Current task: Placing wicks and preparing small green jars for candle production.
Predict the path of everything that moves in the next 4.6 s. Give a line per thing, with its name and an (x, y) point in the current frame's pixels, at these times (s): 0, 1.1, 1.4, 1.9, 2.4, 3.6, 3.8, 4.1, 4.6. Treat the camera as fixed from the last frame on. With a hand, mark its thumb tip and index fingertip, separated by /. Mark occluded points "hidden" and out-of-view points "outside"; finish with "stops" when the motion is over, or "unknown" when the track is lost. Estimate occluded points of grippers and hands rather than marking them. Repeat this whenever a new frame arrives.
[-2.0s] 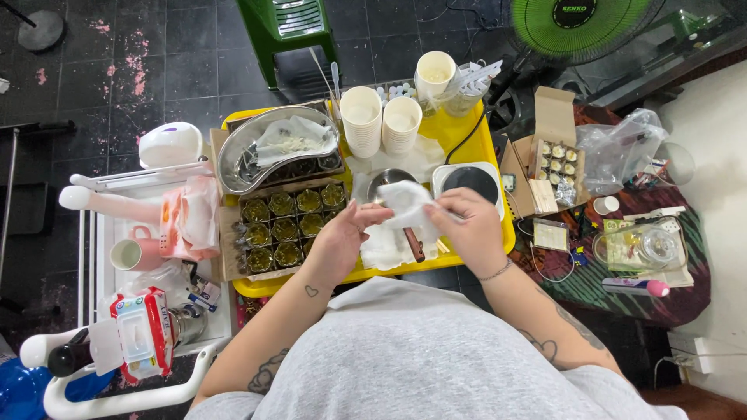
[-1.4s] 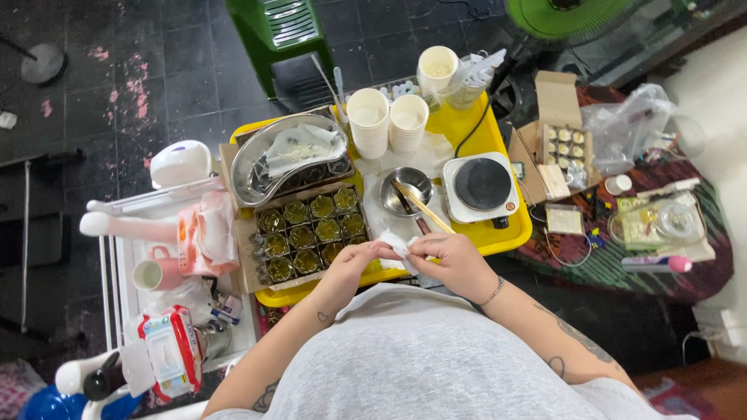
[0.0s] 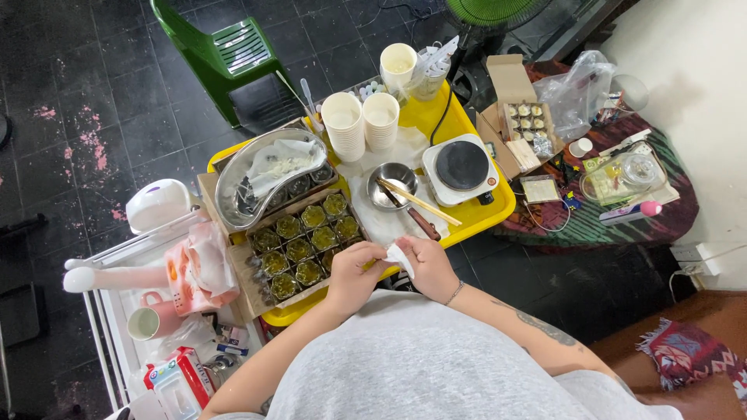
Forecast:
white wet wipe: (398, 257) (459, 176) (459, 145) (450, 186) (477, 177) (474, 149) (446, 151) (431, 171) (446, 148)
left hand: (390, 263)/(389, 255) (397, 249)/(404, 234) (399, 247)/(402, 231) (401, 242)/(405, 223) (396, 244)/(399, 226) (437, 198)/(431, 171) (395, 212)/(390, 195) (356, 240)/(349, 225) (358, 233)/(350, 218)
right hand: (395, 247)/(392, 253) (461, 172)/(461, 172) (466, 145)/(464, 146) (455, 181)/(454, 180) (490, 181)/(496, 173) (484, 150)/(486, 138) (454, 147)/(446, 144) (435, 167)/(432, 170) (455, 141)/(444, 144)

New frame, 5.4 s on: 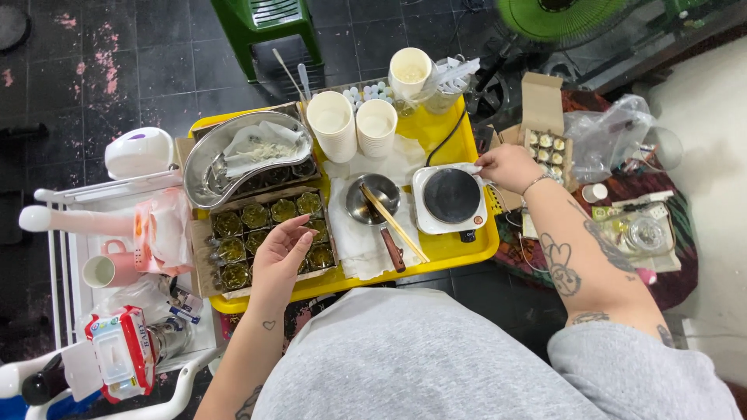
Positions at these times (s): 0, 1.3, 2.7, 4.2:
white wet wipe: (470, 169) (432, 224) (443, 229) (444, 161)
left hand: (309, 237)/(308, 218) (294, 227)/(298, 206) (286, 232)/(290, 213) (312, 245)/(312, 229)
right hand: (480, 175)/(479, 167) (429, 230)/(436, 231) (434, 230)/(439, 237) (452, 162)/(451, 154)

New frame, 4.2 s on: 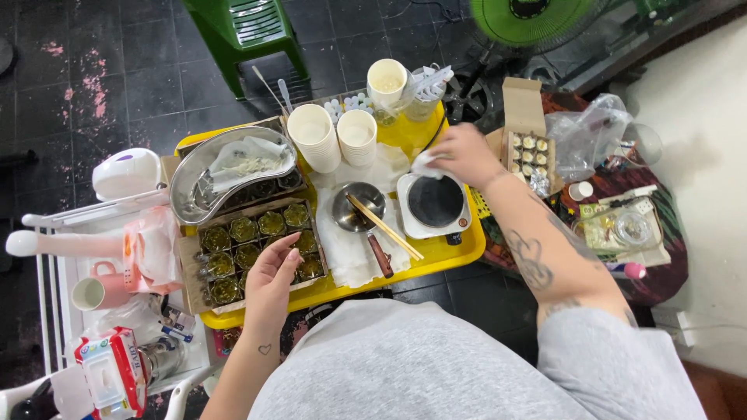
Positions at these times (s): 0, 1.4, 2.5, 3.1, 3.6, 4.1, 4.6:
white wet wipe: (426, 165) (484, 201) (299, 304) (274, 295) hidden hidden hidden
left hand: (295, 254)/(296, 237) (319, 254)/(319, 238) (302, 307)/(304, 287) (271, 299)/(268, 296) (281, 267)/(288, 260) (262, 270)/(265, 267) (300, 322)/(305, 312)
right hand: (433, 166)/(432, 157) (496, 207)/(493, 198) (316, 304)/(306, 299) (346, 310)/(335, 298) (360, 352)/(343, 332) (359, 339)/(347, 327) (374, 311)/(368, 305)

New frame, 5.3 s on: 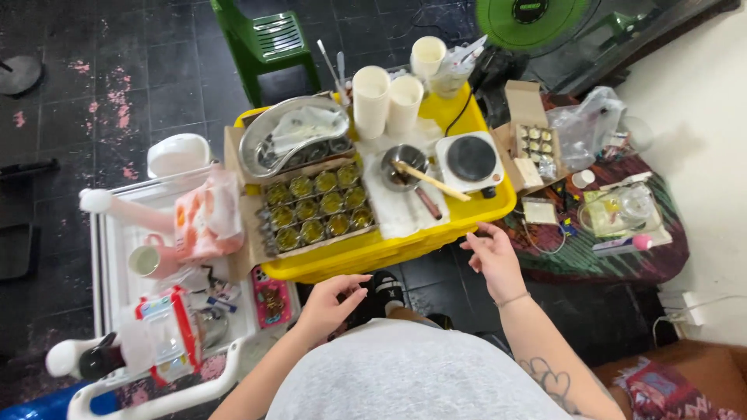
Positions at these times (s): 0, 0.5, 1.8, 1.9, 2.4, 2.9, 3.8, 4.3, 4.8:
pair of wooden chopsticks: (432, 182) (416, 201) (437, 164) (429, 168) (352, 191) (347, 189) (346, 189) (340, 177) (338, 178)
left hand: (364, 293)/(368, 278) (357, 256)/(361, 246) (309, 248)/(309, 240) stops
right hand: (473, 236)/(476, 225) (438, 224)/(448, 205) (459, 144)/(444, 160) (454, 148)/(438, 166) (346, 180)/(351, 187) (336, 177)/(347, 184) (338, 177)/(346, 185) (334, 165)/(339, 171) (328, 166)/(337, 176)

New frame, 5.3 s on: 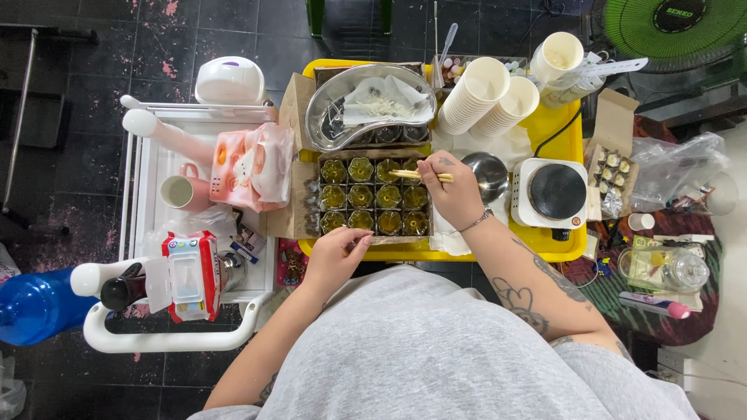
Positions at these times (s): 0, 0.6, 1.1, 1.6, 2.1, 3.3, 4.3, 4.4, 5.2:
pair of wooden chopsticks: (421, 175) (459, 170) (466, 176) (471, 205) (458, 211) (454, 211) (471, 233) (471, 233) (430, 232)
left hand: (369, 240)/(369, 234) (370, 240)/(370, 234) (371, 240)/(370, 233) (370, 241)/(370, 235) (370, 241)/(369, 235) (370, 241)/(370, 235) (371, 241)/(370, 235) (371, 241)/(370, 235) (376, 257)/(374, 249)
right hand: (420, 164)/(423, 177) (469, 158)/(461, 167) (474, 163)/(470, 174) (479, 192)/(479, 206) (461, 204)/(459, 211) (451, 205)/(456, 211) (476, 223)/(478, 233) (474, 225)/(476, 234) (428, 227)/(430, 228)

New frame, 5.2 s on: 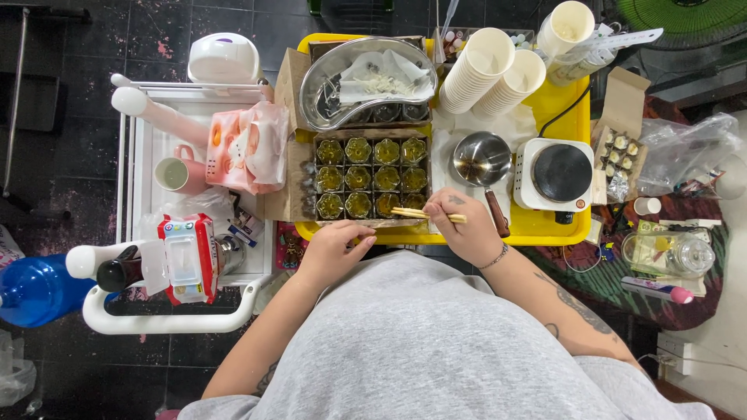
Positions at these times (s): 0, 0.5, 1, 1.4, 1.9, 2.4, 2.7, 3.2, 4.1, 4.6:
pair of wooden chopsticks: (428, 215) (428, 213) (430, 213) (430, 211) (403, 209) (432, 196) (472, 197) (486, 210) stops
left hand: (373, 240)/(371, 232) (372, 239)/(371, 231) (369, 238)/(369, 230) (353, 228)/(350, 223) (352, 236)/(354, 226) (354, 239)/(355, 229) (350, 229)/(348, 226) (332, 94)/(322, 91) (354, 77)/(365, 77) (357, 86)/(356, 84)
right hand: (426, 209)/(428, 211) (424, 209)/(429, 212) (427, 208)/(432, 213) (432, 203)/(433, 210) (404, 200)/(411, 209) (444, 183)/(445, 201) (504, 183)/(491, 204) (515, 196)/(502, 220) (515, 204)/(502, 221) (516, 206)/(503, 224)

